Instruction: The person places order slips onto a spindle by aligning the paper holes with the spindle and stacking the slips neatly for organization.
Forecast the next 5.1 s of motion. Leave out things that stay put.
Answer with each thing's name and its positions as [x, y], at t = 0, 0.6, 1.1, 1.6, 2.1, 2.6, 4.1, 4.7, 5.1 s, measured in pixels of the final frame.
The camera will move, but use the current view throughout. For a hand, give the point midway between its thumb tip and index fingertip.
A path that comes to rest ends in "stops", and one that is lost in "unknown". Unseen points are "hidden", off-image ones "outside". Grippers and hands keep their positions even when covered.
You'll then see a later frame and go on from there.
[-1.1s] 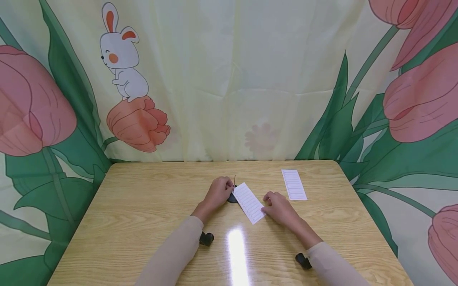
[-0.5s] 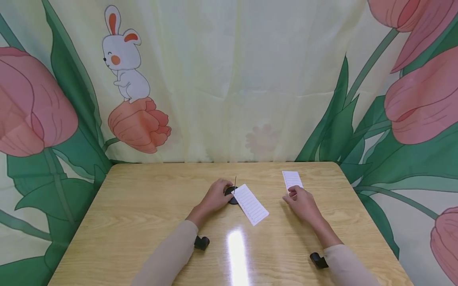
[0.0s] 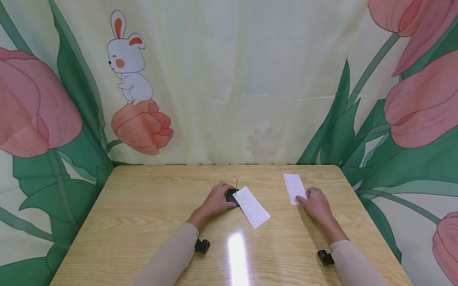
white printed order slip: [295, 189] [297, 188] [294, 187] [294, 187] [295, 184] [294, 177] [278, 171] [272, 176] [266, 179]
left hand: [238, 197] [238, 197] [238, 197] [238, 197] [236, 191] [237, 181] [258, 161] [253, 165] [249, 168]
right hand: [306, 196] [307, 197] [307, 198] [308, 194] [310, 191] [308, 185] [297, 177] [287, 181] [281, 184]

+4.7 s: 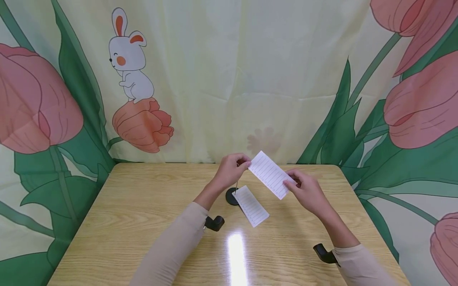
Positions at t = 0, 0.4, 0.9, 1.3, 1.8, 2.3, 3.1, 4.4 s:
white printed order slip: [271, 175] [265, 178] [260, 181] [259, 183] [258, 185] [258, 185] [258, 186] [252, 198]
left hand: [253, 164] [249, 167] [244, 171] [242, 173] [242, 175] [242, 175] [241, 175] [239, 185]
right hand: [287, 180] [280, 184] [274, 187] [273, 188] [272, 189] [272, 190] [271, 190] [267, 204]

